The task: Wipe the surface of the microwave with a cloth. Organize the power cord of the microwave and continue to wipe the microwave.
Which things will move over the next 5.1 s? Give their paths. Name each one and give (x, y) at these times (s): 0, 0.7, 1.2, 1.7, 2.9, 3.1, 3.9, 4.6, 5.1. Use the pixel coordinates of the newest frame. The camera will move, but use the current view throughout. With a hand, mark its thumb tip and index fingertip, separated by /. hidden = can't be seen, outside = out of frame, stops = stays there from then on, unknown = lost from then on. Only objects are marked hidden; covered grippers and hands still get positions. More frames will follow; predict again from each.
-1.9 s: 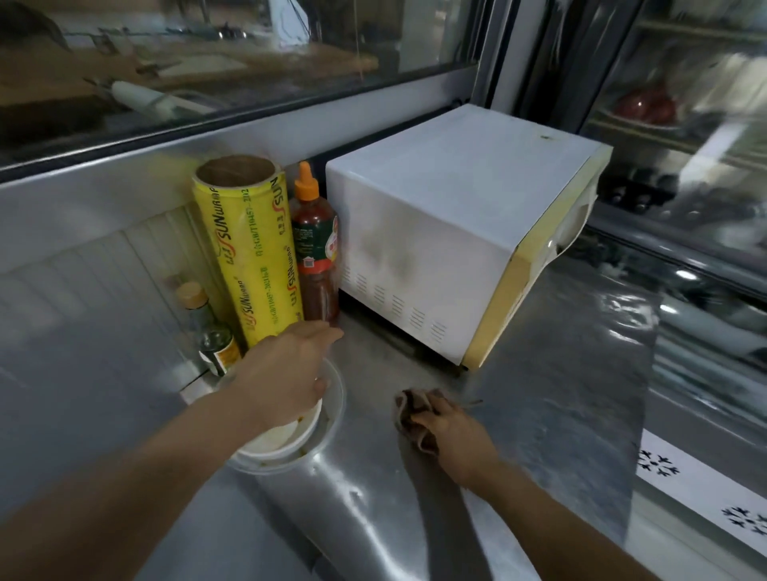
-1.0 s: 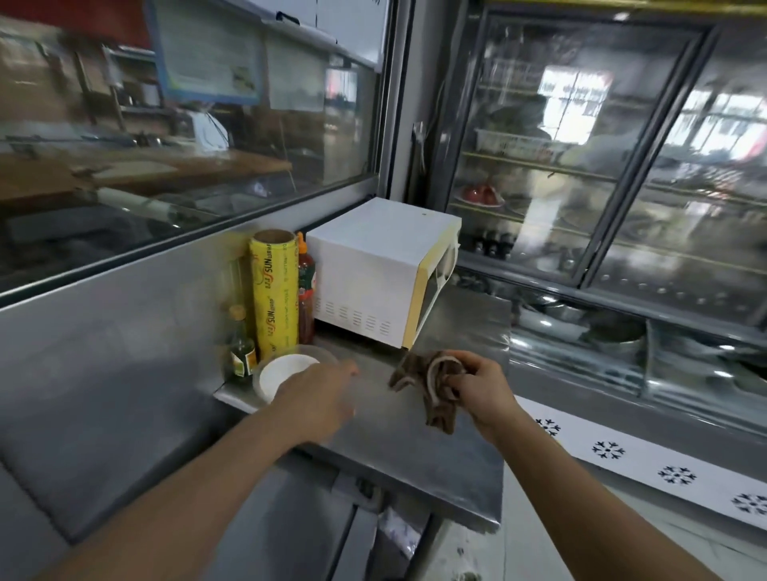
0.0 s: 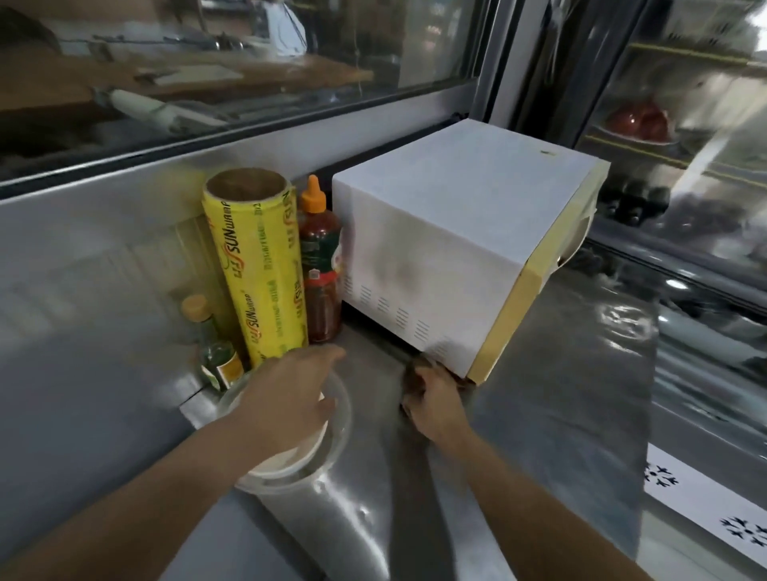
brown cloth: (415, 383) (435, 454) outside hidden hidden hidden outside outside outside
left hand: (339, 389)/(350, 340) (377, 412)/(385, 357) outside unknown
right hand: (411, 393)/(413, 366) (451, 441)/(435, 415) outside unknown

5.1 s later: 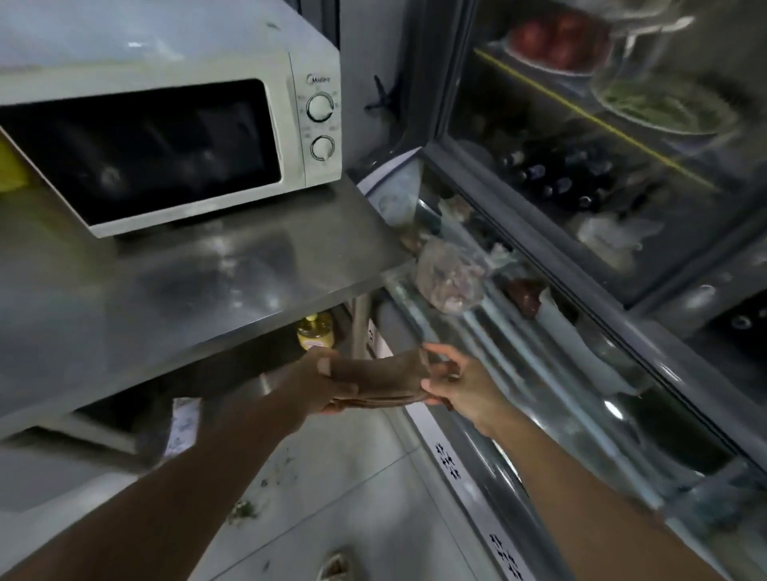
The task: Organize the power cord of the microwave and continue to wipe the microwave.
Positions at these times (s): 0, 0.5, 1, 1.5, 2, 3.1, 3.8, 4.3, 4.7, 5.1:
brown cloth: (380, 379) (363, 370) (336, 388) (321, 372) (322, 375) (329, 368) (329, 368) (329, 368) hidden hidden
left hand: (356, 390)/(350, 360) (343, 386)/(336, 367) (319, 401)/(316, 383) (306, 381)/(306, 368) (311, 386)/(302, 374) (303, 346)/(271, 314) (334, 168)/(280, 112) (331, 152)/(280, 101) (297, 84)/(260, 34) (286, 28)/outside
right hand: (424, 389)/(420, 351) (390, 371)/(378, 345) (351, 388)/(346, 367) (333, 372)/(330, 353) (328, 389)/(329, 361) (363, 319)/(357, 260) (407, 161)/(399, 71) (404, 157)/(397, 80) (355, 108)/(358, 39) (336, 58)/outside

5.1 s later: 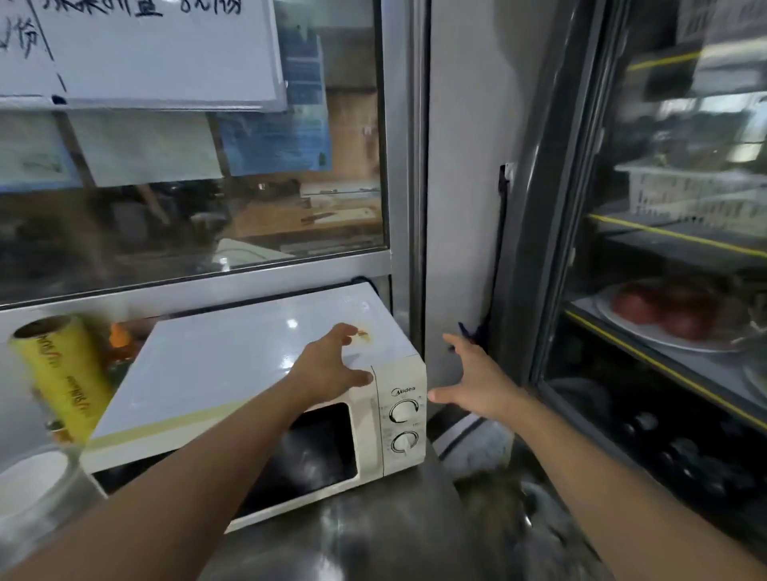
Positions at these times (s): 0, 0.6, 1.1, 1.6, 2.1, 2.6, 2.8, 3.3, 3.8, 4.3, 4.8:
black power cord: (368, 283) (368, 283) (368, 283) (384, 307) (393, 305) (428, 282) (436, 270) (432, 262) (432, 253) (462, 219) (471, 208)
left hand: (373, 374)/(356, 326) (378, 309)/(363, 284) (388, 299)/(376, 276) (386, 295)/(378, 272) (389, 298)/(380, 274) (410, 297)/(405, 269) (416, 290)/(415, 264) (413, 270)/(414, 270) (394, 243)/(393, 245) (434, 225)/(433, 223) (437, 198)/(436, 201)
right hand: (423, 396)/(441, 330) (414, 333)/(425, 302) (398, 335)/(408, 316) (382, 344)/(385, 329) (394, 349)/(393, 334) (431, 316)/(424, 300) (436, 299)/(428, 284) (438, 290)/(428, 274) (432, 305)/(429, 301) (468, 242)/(468, 251) (465, 265)/(468, 247)

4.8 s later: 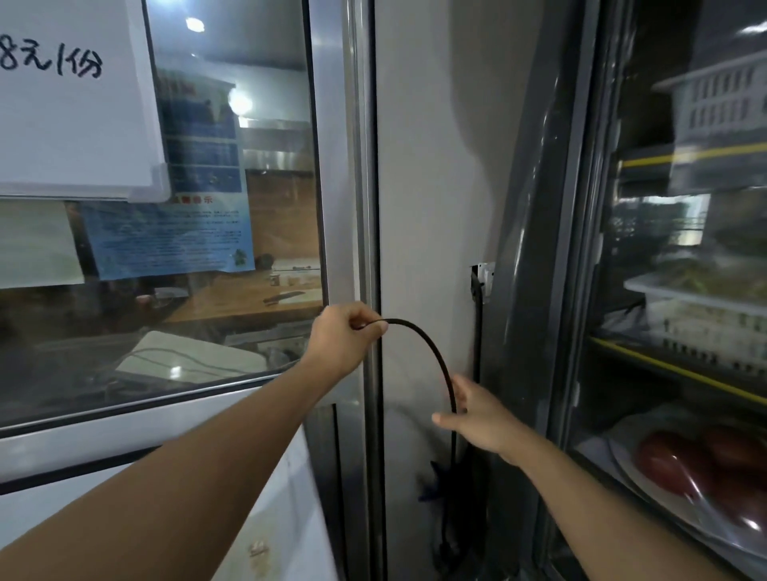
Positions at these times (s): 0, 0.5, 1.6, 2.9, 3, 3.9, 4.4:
black power cord: (431, 345) (428, 305) (525, 268) (471, 181) (469, 183) (461, 229) (411, 274)
left hand: (384, 321)/(383, 326) (351, 304)/(352, 306) (426, 298)/(416, 266) (390, 319)/(338, 274) (387, 314)/(337, 268) (373, 311)/(372, 300) (377, 316)/(378, 303)
right hand: (430, 415)/(434, 381) (475, 362)/(467, 373) (575, 352)/(571, 355) (527, 252)/(521, 241) (523, 255)/(517, 244) (489, 304)/(505, 270) (421, 271)/(414, 255)

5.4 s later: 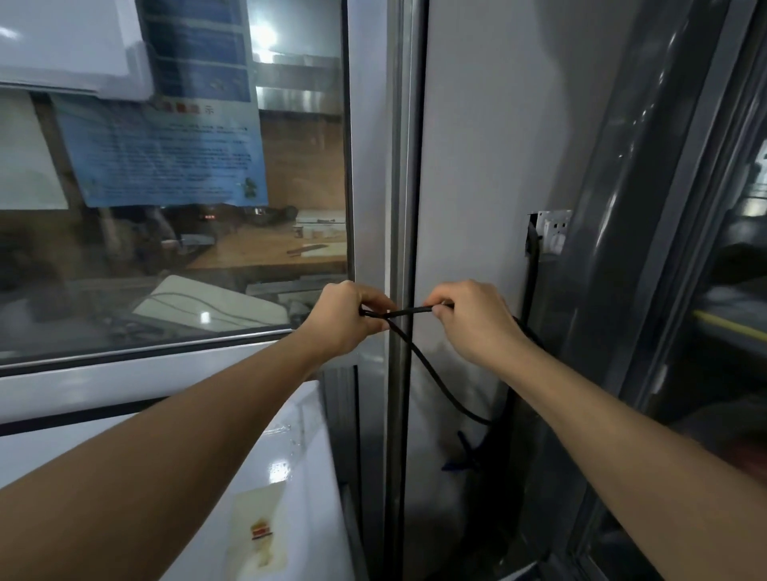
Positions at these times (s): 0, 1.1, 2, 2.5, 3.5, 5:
black power cord: (413, 311) (381, 350) (371, 360) (361, 361) (340, 367) (338, 376)
left hand: (387, 321)/(393, 306) (366, 348)/(371, 341) (332, 354)/(332, 352) (303, 348)/(324, 342) (280, 358)/(294, 352) (262, 377)/(277, 367)
right hand: (437, 298)/(423, 304) (369, 367)/(391, 352) (387, 374)/(393, 372) (363, 384)/(371, 398) (346, 401)/(342, 411) (352, 439)/(357, 403)

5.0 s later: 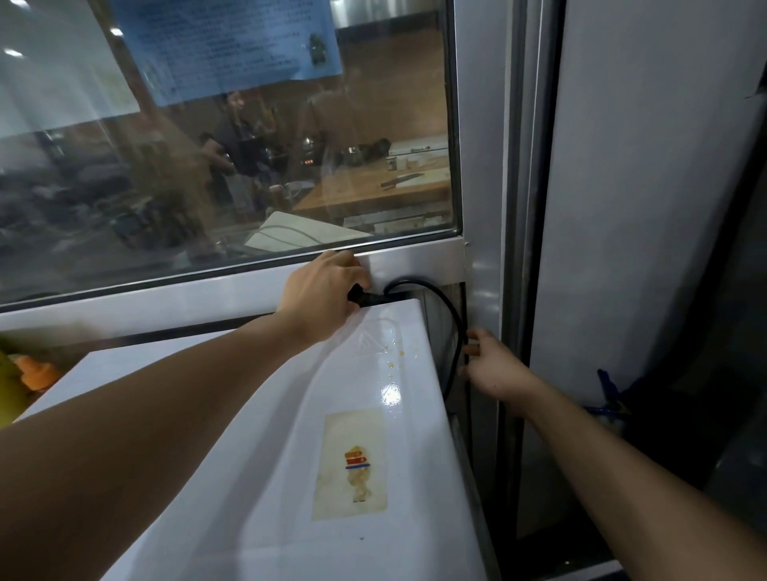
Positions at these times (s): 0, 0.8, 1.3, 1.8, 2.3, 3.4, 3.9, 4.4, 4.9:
black power cord: (441, 295) (425, 287) (425, 287) (425, 287) (425, 287) (425, 287) hidden hidden hidden
left hand: (354, 294)/(370, 283) (340, 318)/(347, 280) (318, 346)/(309, 287) (206, 477)/(189, 369) outside unknown
right hand: (461, 368)/(465, 329) (445, 375)/(461, 320) (457, 375)/(470, 302) (435, 467)/(474, 357) outside unknown

